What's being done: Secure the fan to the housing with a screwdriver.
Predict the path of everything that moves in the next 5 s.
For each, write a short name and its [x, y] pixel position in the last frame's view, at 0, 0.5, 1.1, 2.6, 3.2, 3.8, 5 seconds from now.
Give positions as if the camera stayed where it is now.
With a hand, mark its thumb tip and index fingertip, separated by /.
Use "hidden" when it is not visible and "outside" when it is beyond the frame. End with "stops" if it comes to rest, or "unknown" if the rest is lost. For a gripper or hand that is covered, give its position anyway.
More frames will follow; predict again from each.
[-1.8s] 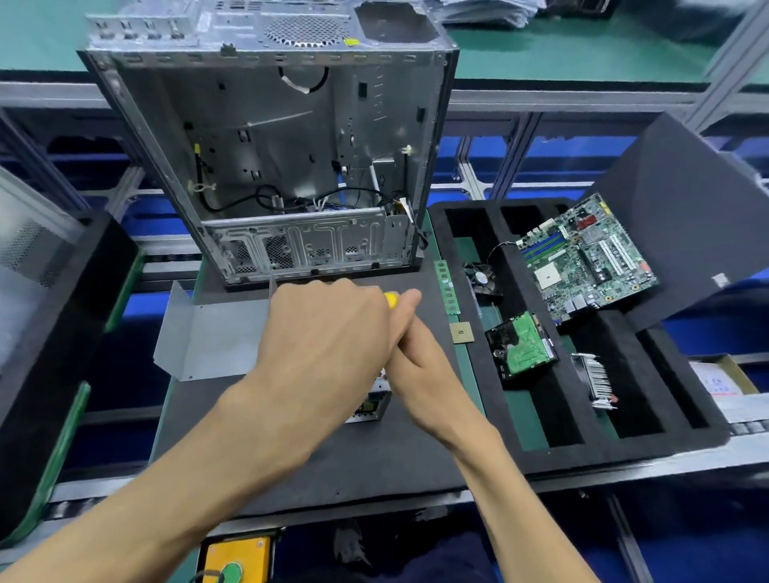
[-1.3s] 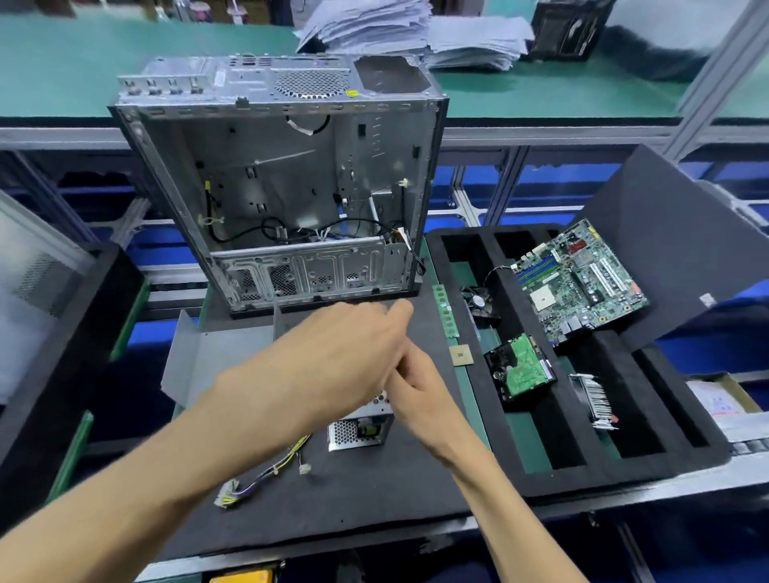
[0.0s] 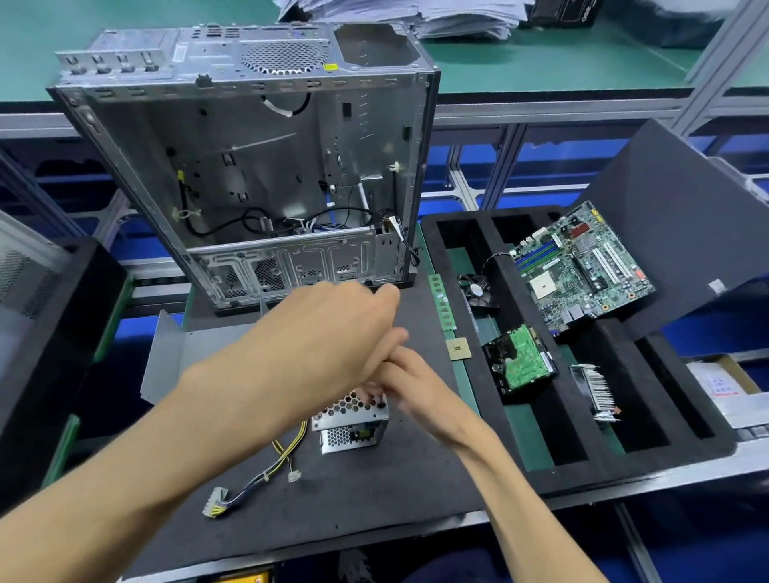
yellow and black screwdriver: hidden [385, 346] [387, 357] [375, 374] [390, 351] [381, 354] [355, 324]
power supply housing with fan and cables: [351, 406] [346, 401] [350, 420] [343, 415] [348, 416] [344, 417] [342, 387]
left hand: [410, 330]/[376, 323] [418, 339]/[355, 334] [388, 370]/[405, 367] [386, 346]/[373, 349] [422, 367]/[402, 344] [410, 368]/[398, 338] [323, 437]/[314, 427]
right hand: [361, 370]/[366, 383] [386, 371]/[366, 377] [361, 378]/[374, 392] [339, 383]/[348, 401] [366, 380]/[370, 388] [357, 382]/[363, 387] [347, 314]/[329, 323]

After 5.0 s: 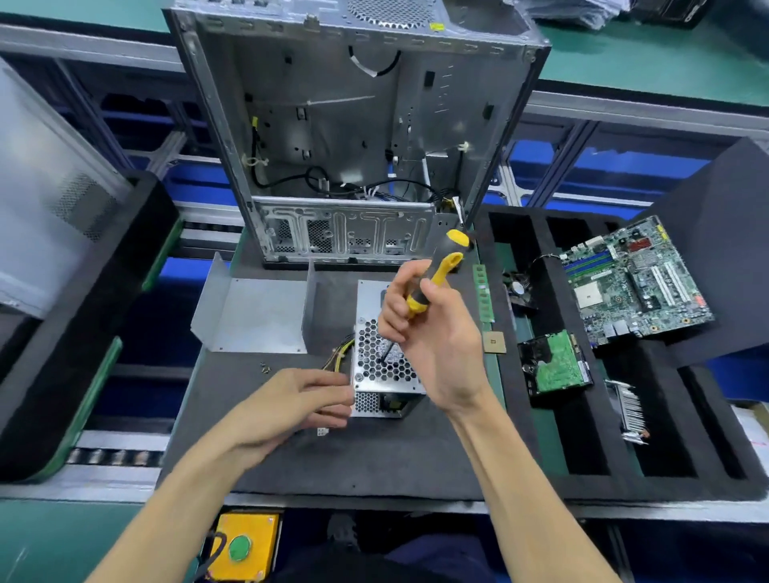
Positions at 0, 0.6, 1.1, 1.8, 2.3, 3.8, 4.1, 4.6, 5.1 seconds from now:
yellow and black screwdriver: [423, 292] [391, 309] [382, 319] [367, 327] [354, 329] [359, 331] [360, 333] [361, 337] [357, 326]
left hand: [363, 398]/[350, 388] [363, 380]/[368, 392] [363, 380]/[369, 391] [361, 381]/[370, 390] [361, 379]/[368, 392] [364, 326]/[376, 315] [359, 312]/[349, 310] [362, 340]/[374, 335] [347, 319]/[367, 338]
right hand: [416, 281]/[398, 287] [377, 321]/[379, 324] [377, 333]/[368, 332] [365, 346]/[351, 352] [355, 330]/[324, 333] [332, 333]/[333, 353] [323, 346]/[335, 363] [329, 349]/[335, 358] [334, 338]/[335, 340]

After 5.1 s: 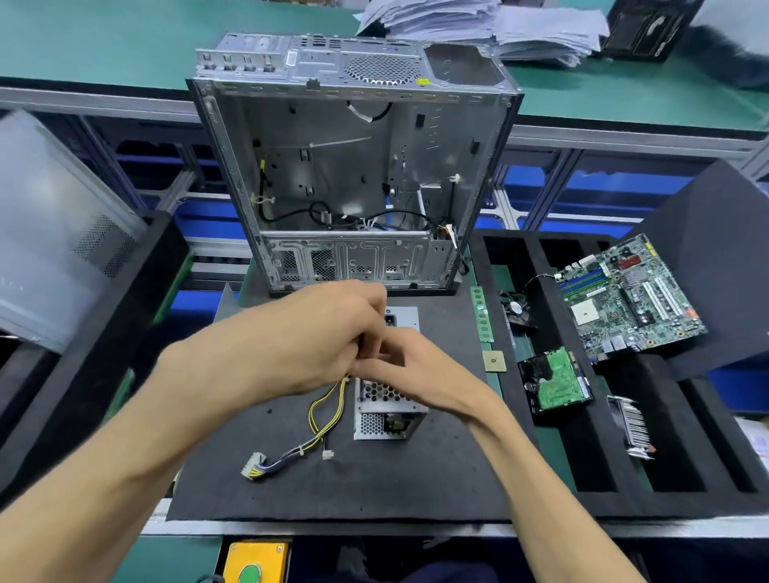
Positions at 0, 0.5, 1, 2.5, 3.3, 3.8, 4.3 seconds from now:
yellow and black screwdriver: [358, 349] [358, 349] [372, 343] [429, 311] [485, 341] [516, 367] [467, 363]
power supply housing with fan and cables: [389, 379] [389, 372] [389, 371] [390, 374] [425, 381] [442, 390] [415, 389]
left hand: [349, 342]/[368, 360] [357, 347]/[378, 351] [403, 350]/[374, 337] [358, 293]/[357, 298] [377, 372]/[373, 351] [381, 364]/[372, 381] [357, 362]/[350, 365]
right hand: [337, 360]/[338, 362] [335, 366]/[340, 368] [344, 370]/[347, 376] [397, 297]/[395, 324] [443, 345]/[478, 365] [476, 368]/[501, 387] [470, 374]/[463, 383]

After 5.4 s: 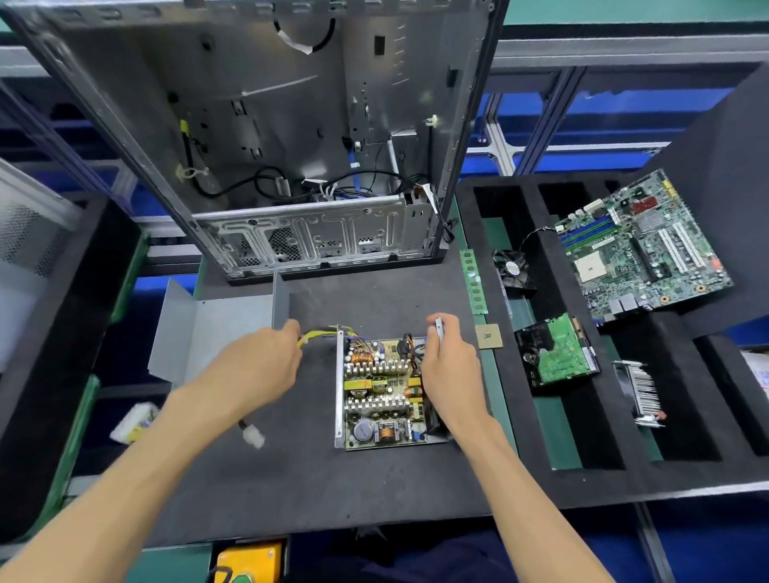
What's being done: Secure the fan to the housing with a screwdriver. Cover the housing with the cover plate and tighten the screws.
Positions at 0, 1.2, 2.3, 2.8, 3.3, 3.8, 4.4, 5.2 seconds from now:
power supply housing with fan and cables: [390, 389] [374, 404] [351, 448] stops
grey U-shaped metal cover plate: [221, 331] [221, 331] [224, 292] [387, 332] [375, 333] [326, 438] [399, 280] [396, 349]
left hand: [294, 344]/[287, 344] [332, 442]/[320, 394] [154, 347]/[135, 308] [290, 315]/[359, 334] [312, 356]/[337, 324] [319, 388]/[335, 377] [328, 244]/[347, 287] [361, 363]/[378, 361]
right hand: [436, 329]/[432, 323] [413, 324]/[416, 299] [294, 311]/[285, 311] unknown

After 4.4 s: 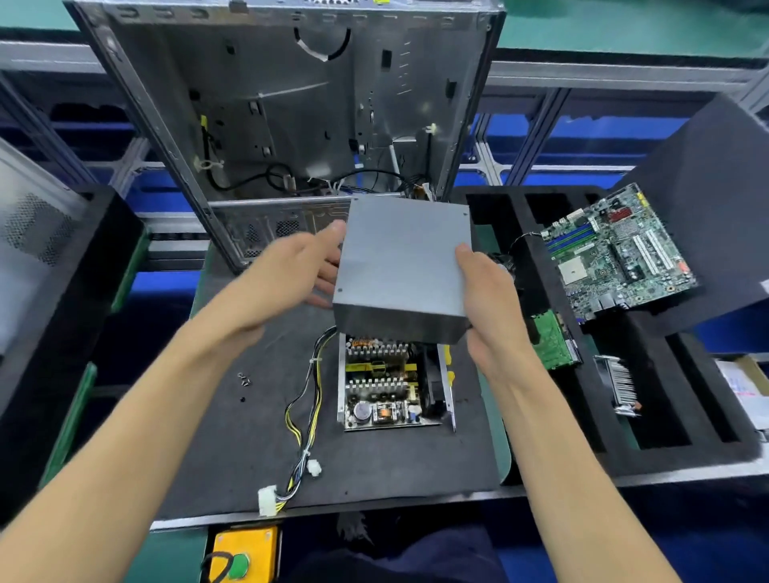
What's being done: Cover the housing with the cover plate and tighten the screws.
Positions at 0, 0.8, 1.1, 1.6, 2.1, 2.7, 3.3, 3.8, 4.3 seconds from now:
power supply housing with fan and cables: [394, 380] [394, 380] [423, 411] [435, 425] [432, 427] [409, 408] [407, 407] [392, 411] [391, 369]
grey U-shaped metal cover plate: [402, 264] [397, 332] [386, 343] [384, 349] [378, 359] [377, 366] [383, 366] [384, 366] [389, 362]
left hand: [342, 225]/[356, 267] [366, 339]/[380, 340] [347, 372]/[319, 387] [396, 368]/[402, 404] [396, 376]/[395, 403] [388, 396]/[382, 421] [344, 380]/[315, 451] [367, 365]/[361, 379] [347, 346]/[339, 350]
right hand: [457, 245]/[446, 268] [427, 265]/[436, 274] [381, 288]/[393, 302] [382, 287]/[395, 303] [383, 296]/[393, 306] [380, 298]/[391, 315] [399, 296]/[411, 282] [410, 338]/[447, 369] [427, 300]/[436, 325]

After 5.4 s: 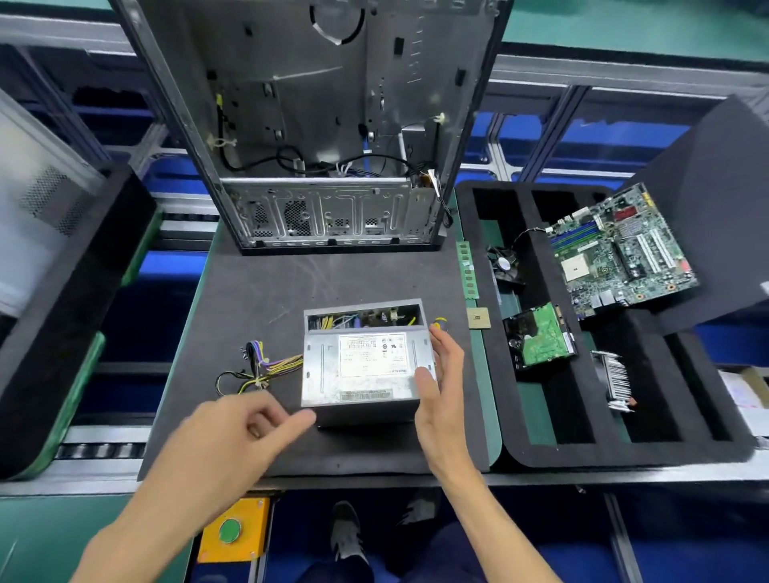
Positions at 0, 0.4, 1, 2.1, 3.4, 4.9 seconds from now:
power supply housing with fan and cables: [367, 349] [368, 348] [369, 344] [364, 353] [366, 348] [298, 338]
grey U-shaped metal cover plate: [367, 374] [371, 371] [371, 352] [366, 356] [366, 349] [294, 338]
left hand: [320, 413]/[300, 423] [405, 409]/[385, 308] [402, 375]/[369, 292] [312, 325]/[317, 316] [345, 393]/[323, 309] [245, 336]/[269, 330]
right hand: [408, 356]/[426, 327] [420, 348]/[426, 305] [405, 328]/[416, 289] [411, 334]/[419, 298] [415, 320]/[416, 294] [349, 343]/[363, 306]

